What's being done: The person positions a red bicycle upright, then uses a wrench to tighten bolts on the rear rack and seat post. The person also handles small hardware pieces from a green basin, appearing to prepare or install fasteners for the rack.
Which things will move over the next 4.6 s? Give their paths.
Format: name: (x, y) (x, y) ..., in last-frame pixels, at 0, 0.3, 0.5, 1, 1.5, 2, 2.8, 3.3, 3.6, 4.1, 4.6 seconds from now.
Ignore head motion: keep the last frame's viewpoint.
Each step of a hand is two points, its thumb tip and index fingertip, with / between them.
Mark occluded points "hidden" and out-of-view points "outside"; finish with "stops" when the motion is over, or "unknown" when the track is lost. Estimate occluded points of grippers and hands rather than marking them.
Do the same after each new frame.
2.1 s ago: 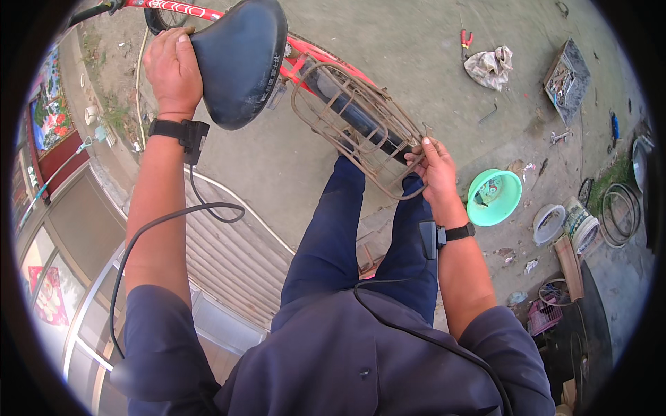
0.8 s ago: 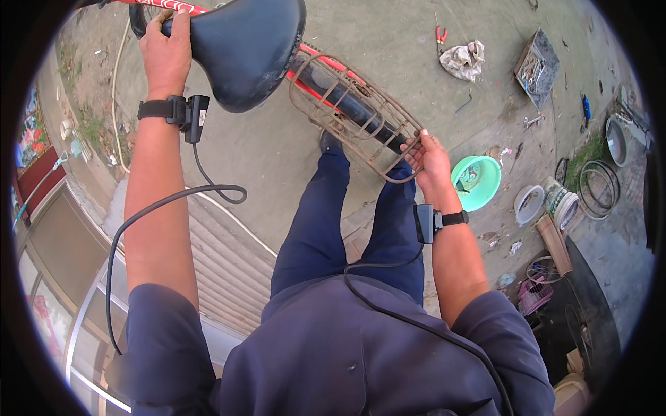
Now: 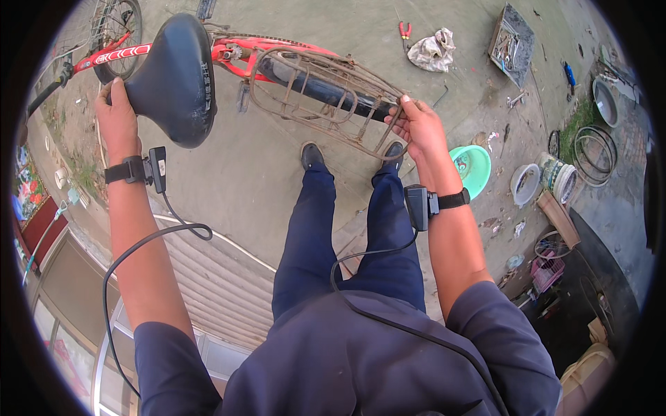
red bicycle with rear rack: (224, 54) (260, 45) (257, 39) (253, 35) (253, 36) (251, 33) (243, 20) stops
silver open-end wrench: hidden hidden hidden hidden hidden (447, 76) (440, 201) (454, 216) (454, 233) (420, 206) (413, 170)
left hand: (117, 77)/(114, 82) (152, 17)/(144, 27) outside/(153, 9) outside/(161, 8) outside outside (371, 239)/(358, 230) (465, 246)/(453, 239) (460, 243)/(448, 236) (449, 227)/(439, 220) (470, 243)/(463, 237)
right hand: (405, 96)/(398, 100) (432, 74)/(426, 80) (434, 65)/(429, 73) (437, 63)/(432, 70) (445, 60)/(435, 68) (471, 65)/(453, 72) (487, 210)/(479, 207) (508, 234)/(503, 227) (503, 244)/(501, 236) (489, 232)/(484, 226) (485, 240)/(481, 236)

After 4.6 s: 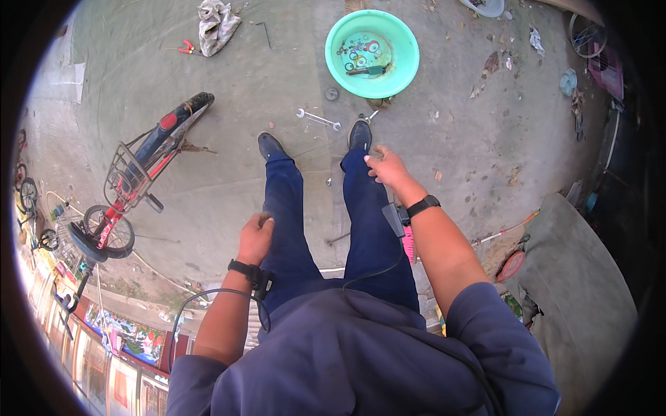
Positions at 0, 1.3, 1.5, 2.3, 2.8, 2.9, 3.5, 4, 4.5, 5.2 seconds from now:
silver open-end wrench: (318, 119) (316, 90) stops
small rusty bolt: hidden hidden hidden (351, 32) (346, 32) (352, 33) (474, 40) hidden hidden hidden
small rusty nut: hidden hidden hidden hidden hidden (354, 33) (475, 42) hidden hidden hidden
left hand: (270, 219)/(268, 214) (319, 118)/(317, 112) (318, 108)/(315, 101) (306, 95)/(304, 92) (309, 96)/(307, 92) (313, 100)/(312, 96) (487, 47)/(469, 36) unknown
right hand: (366, 156)/(374, 148) (375, 59)/(377, 57) (360, 44)/(362, 39) (349, 35)/(349, 32) (345, 35)/(347, 32) (349, 35)/(350, 33) (481, 58)/(472, 31) unknown

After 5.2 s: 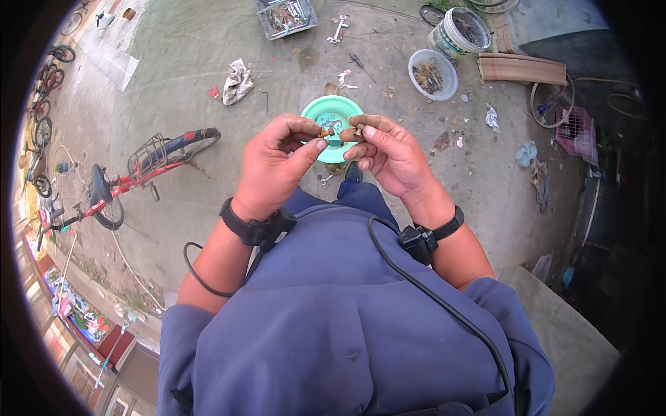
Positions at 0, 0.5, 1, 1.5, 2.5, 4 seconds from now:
small rusty bolt: (325, 133) (373, 160) (408, 167) (414, 168) (401, 169) (330, 195)
small rusty nut: (359, 130) (376, 160) hidden hidden (406, 167) (336, 193)
left hand: (322, 144)/(316, 131) (369, 167)/(369, 158) (404, 172)/(408, 163) (410, 171)/(407, 166) (400, 178)/(400, 165) (331, 204)/(321, 190)
right hand: (370, 127)/(351, 118) (381, 154)/(377, 160) (412, 161)/(407, 176) (419, 162)/(417, 178) (412, 157)/(408, 178) (345, 175)/(338, 207)

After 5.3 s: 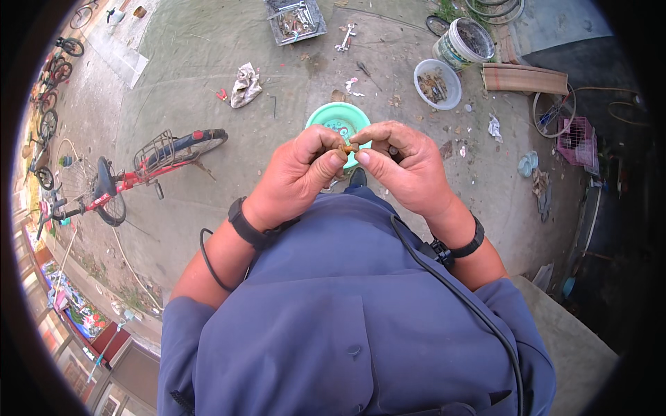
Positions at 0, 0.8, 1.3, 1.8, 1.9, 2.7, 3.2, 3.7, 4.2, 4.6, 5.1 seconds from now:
small rusty bolt: (346, 149) (348, 147) (372, 137) (416, 122) (425, 122) (355, 126) (304, 142) (349, 133) (381, 133) (353, 129) (343, 121)
small rusty nut: (354, 148) (354, 146) (378, 136) (419, 123) (427, 123) (358, 126) (321, 139) (366, 124) (392, 110) (357, 121) (344, 121)
left hand: (341, 156)/(344, 154) (343, 153)/(349, 146) (368, 145)/(367, 139) (414, 129)/(412, 119) (423, 128)/(421, 117) (354, 126)/(353, 123) (303, 143)/(302, 141) (347, 132)/(347, 132) (378, 133)/(378, 132) (351, 130)/(351, 128) (343, 122)/(344, 123)
right hand: (361, 156)/(355, 143) (360, 157)/(352, 140) (383, 141)/(376, 130) (425, 124)/(414, 122) (432, 123)/(421, 121) (360, 126)/(355, 126) (323, 136)/(317, 137) (368, 120)/(364, 125) (392, 108)/(388, 111) (358, 119)/(356, 120) (345, 121)/(344, 121)

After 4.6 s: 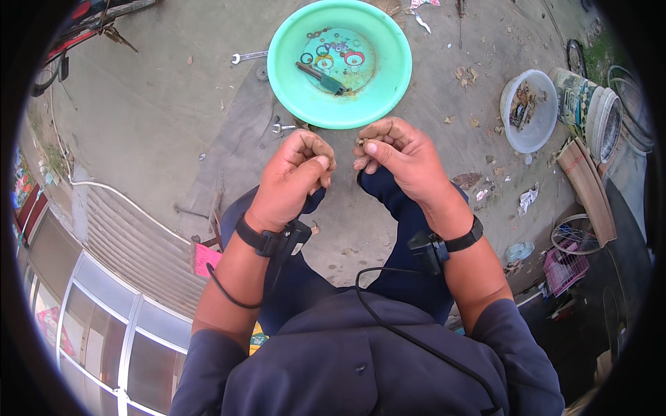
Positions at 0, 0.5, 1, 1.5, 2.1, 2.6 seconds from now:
small rusty bolt: (331, 159) (328, 88) (326, 110) (329, 105) (331, 109) (333, 110)
small rusty nut: (362, 142) (333, 88) (327, 111) (332, 105) (335, 109) (336, 111)
left hand: (322, 160)/(327, 150) (326, 92)/(328, 93) (319, 108)/(325, 119) (324, 107)/(325, 113) (328, 109)/(331, 116) (330, 113)/(331, 118)
right hand: (369, 141)/(362, 136) (335, 90)/(333, 89) (327, 113)/(326, 107) (331, 111)/(333, 104) (335, 116)/(336, 105) (336, 118)/(339, 108)

